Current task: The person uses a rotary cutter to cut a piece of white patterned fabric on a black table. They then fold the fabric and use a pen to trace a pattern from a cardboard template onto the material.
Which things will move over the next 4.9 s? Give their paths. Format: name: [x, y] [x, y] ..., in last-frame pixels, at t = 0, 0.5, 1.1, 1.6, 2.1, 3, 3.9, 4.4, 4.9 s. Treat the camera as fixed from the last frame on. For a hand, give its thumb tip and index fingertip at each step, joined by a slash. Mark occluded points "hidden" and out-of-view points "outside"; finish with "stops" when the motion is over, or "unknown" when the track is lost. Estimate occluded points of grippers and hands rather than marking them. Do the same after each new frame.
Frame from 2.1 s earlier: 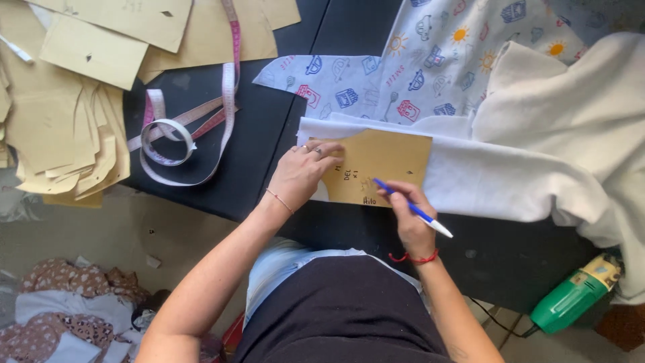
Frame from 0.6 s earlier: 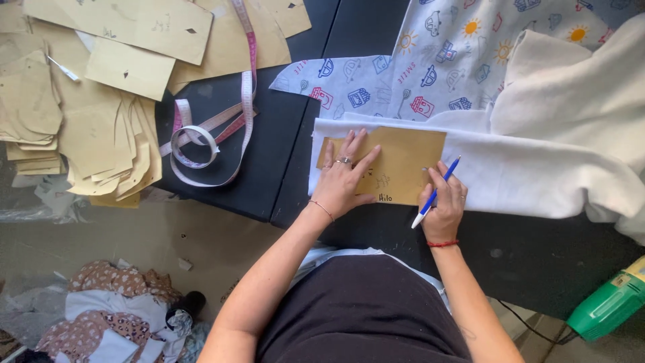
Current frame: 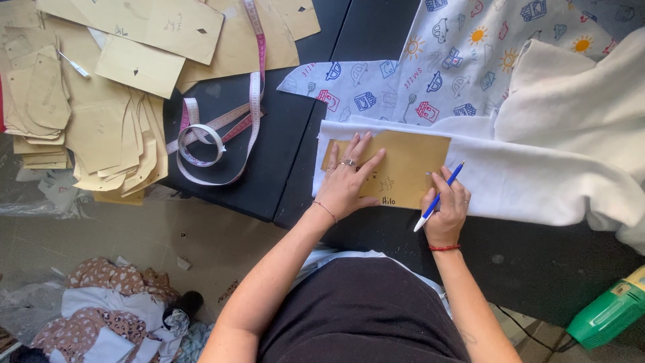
blue and white pen: [438, 198] [439, 198] [468, 202] [495, 213] [484, 193] [480, 193] [485, 189] [506, 200] [483, 221]
pink and white measuring tape: [249, 111] [249, 111] [241, 88] [274, 122] [292, 130] [294, 135] stops
left hand: [375, 205]/[385, 151] [295, 135]/[309, 128] [214, 107]/[211, 111] [342, 146]/[346, 145] [436, 183]/[436, 177] [435, 183]/[430, 178] [432, 180]/[430, 175] [433, 178]/[436, 175] [438, 176]/[449, 179]
right hand: [433, 188]/[433, 174] [435, 188]/[433, 173] [454, 191]/[468, 176] [492, 195]/[483, 181] [458, 184]/[475, 174] [447, 184]/[469, 172] [459, 180]/[476, 173] [489, 185]/[504, 174] [464, 193]/[466, 192]

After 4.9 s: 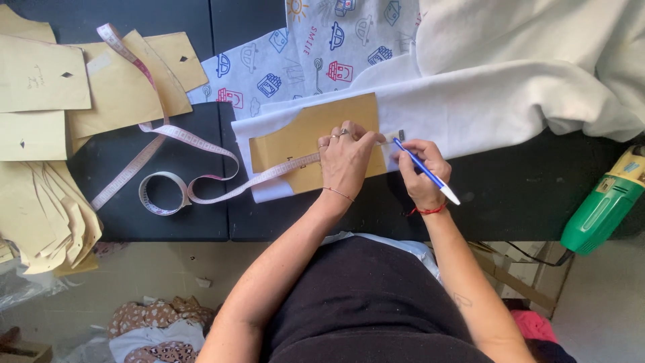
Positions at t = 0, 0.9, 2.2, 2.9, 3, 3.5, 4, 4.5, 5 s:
blue and white pen: [426, 171] [411, 172] [430, 142] [423, 205] [438, 201] [406, 153] [399, 156] [396, 159] [395, 161]
left hand: [369, 139]/[379, 139] [297, 120]/[302, 102] [368, 185]/[380, 130] [366, 184]/[378, 130] [369, 190]/[378, 131] [336, 195]/[314, 126] [334, 193]/[310, 126] stops
right hand: [399, 149]/[400, 146] [388, 161]/[401, 154] [416, 129]/[421, 102] [399, 189]/[394, 186] [412, 189]/[406, 191] [394, 154]/[389, 152] [386, 156]/[382, 153] stops

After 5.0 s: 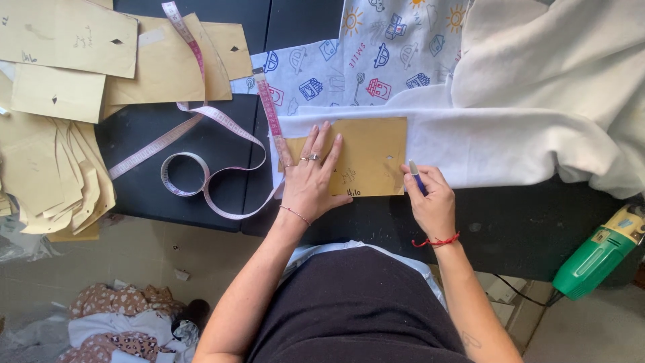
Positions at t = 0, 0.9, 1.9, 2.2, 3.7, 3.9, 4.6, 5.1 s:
blue and white pen: [417, 178] [423, 173] [398, 134] [384, 119] [404, 141] [403, 149] [429, 151] [420, 150]
cardboard template marked DEL: [347, 158] [349, 155] [347, 158] [347, 158] [339, 167] [341, 167] [480, 129] [480, 129]
cardboard template marked ESP: [57, 94] [57, 94] [57, 94] [57, 94] [57, 94] [57, 94] [68, 51] [354, 160]
left hand: [348, 201]/[341, 135] [352, 198]/[344, 132] [350, 201]/[342, 135] [347, 200]/[341, 136] [194, 138]/[192, 132] [134, 115]/[130, 105] [88, 129]/[62, 123] [294, 168]/[281, 153]
right hand: [407, 174]/[402, 169] [413, 173]/[408, 168] [374, 127]/[375, 118] [362, 117]/[361, 114] [375, 171]/[408, 140] [381, 167]/[395, 162] [408, 150]/[388, 157] [399, 165]/[408, 157]

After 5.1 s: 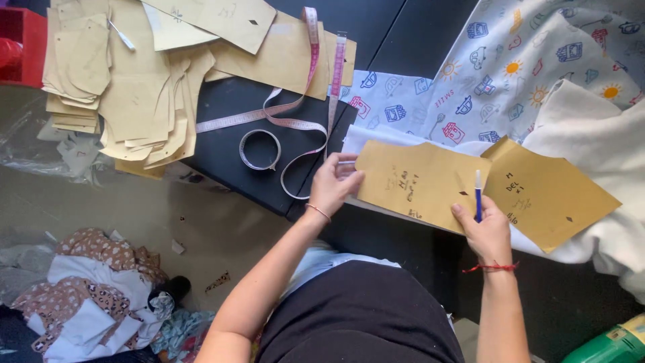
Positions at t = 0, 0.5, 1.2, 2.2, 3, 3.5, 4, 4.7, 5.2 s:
blue and white pen: [478, 197] [452, 198] [441, 196] [374, 194] [598, 234] [476, 263] outside outside outside
cardboard template marked DEL: [544, 194] [544, 194] [544, 194] [544, 194] [544, 194] [481, 236] [438, 352] outside hidden
cardboard template marked ESP: [421, 185] [406, 187] [404, 184] [406, 184] [427, 185] [422, 236] [447, 355] outside hidden
left hand: [365, 174]/[355, 158] [346, 170]/[342, 166] [344, 166]/[342, 166] [348, 164]/[346, 161] [366, 169]/[362, 166] [361, 216]/[368, 205] [434, 305]/[440, 305] outside outside
right hand: [454, 203]/[463, 199] [435, 209]/[447, 212] [420, 185]/[410, 186] [356, 186]/[352, 179] [556, 227]/[581, 240] [466, 262]/[464, 260] outside outside outside

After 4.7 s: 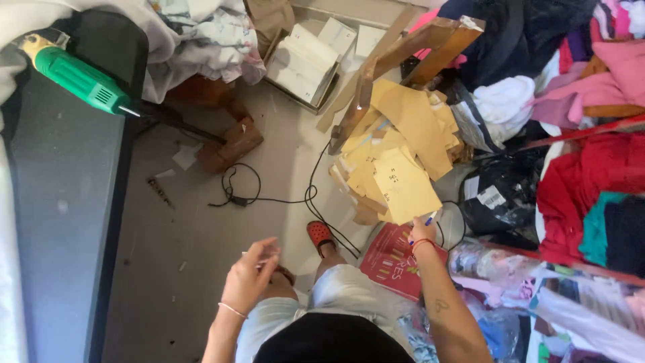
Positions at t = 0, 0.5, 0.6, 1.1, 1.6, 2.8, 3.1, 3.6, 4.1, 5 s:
blue and white pen: [430, 219] [213, 249] [163, 275] outside outside outside stops
green electric rotary cutter: [76, 76] [76, 76] [76, 76] [82, 60] [123, 114] outside outside outside outside outside
left hand: [274, 260]/[276, 241] [218, 277]/[228, 278] [164, 301]/[177, 299] outside outside [13, 329]/outside [17, 326]/outside [18, 326]/outside outside outside
right hand: [415, 219]/[418, 226] [195, 272]/[191, 275] [133, 298]/[123, 293] [78, 87]/[84, 56] [100, 140]/[124, 115] outside outside outside outside outside

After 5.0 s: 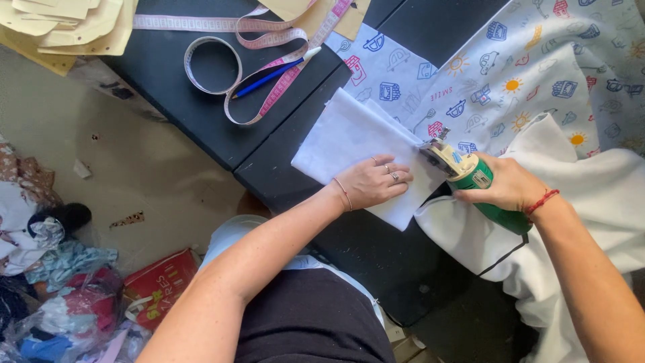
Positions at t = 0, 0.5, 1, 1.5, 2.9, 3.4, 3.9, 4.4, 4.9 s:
green electric rotary cutter: [476, 184] [449, 158] [450, 135] [431, 135] [326, 264] [285, 241] [291, 219] [318, 200] [272, 202]
folded white fabric: [368, 156] [368, 156] [370, 157] [371, 157] [376, 171] [379, 175] [378, 173] [381, 173] [381, 178]
left hand: [403, 184]/[405, 186] [399, 182]/[400, 184] [394, 178]/[398, 184] [395, 179]/[397, 185] [273, 156]/[270, 164] [279, 153]/[272, 154] [273, 144]/[270, 147] [276, 146]/[269, 147] [267, 124]/[274, 117]
right hand: [458, 197]/[461, 174] [433, 173]/[431, 146] [443, 159]/[445, 139] [418, 159]/[423, 137] [307, 271]/[320, 251] [258, 231]/[290, 231] [254, 210]/[286, 211] [291, 202]/[320, 194] [237, 182]/[269, 194]

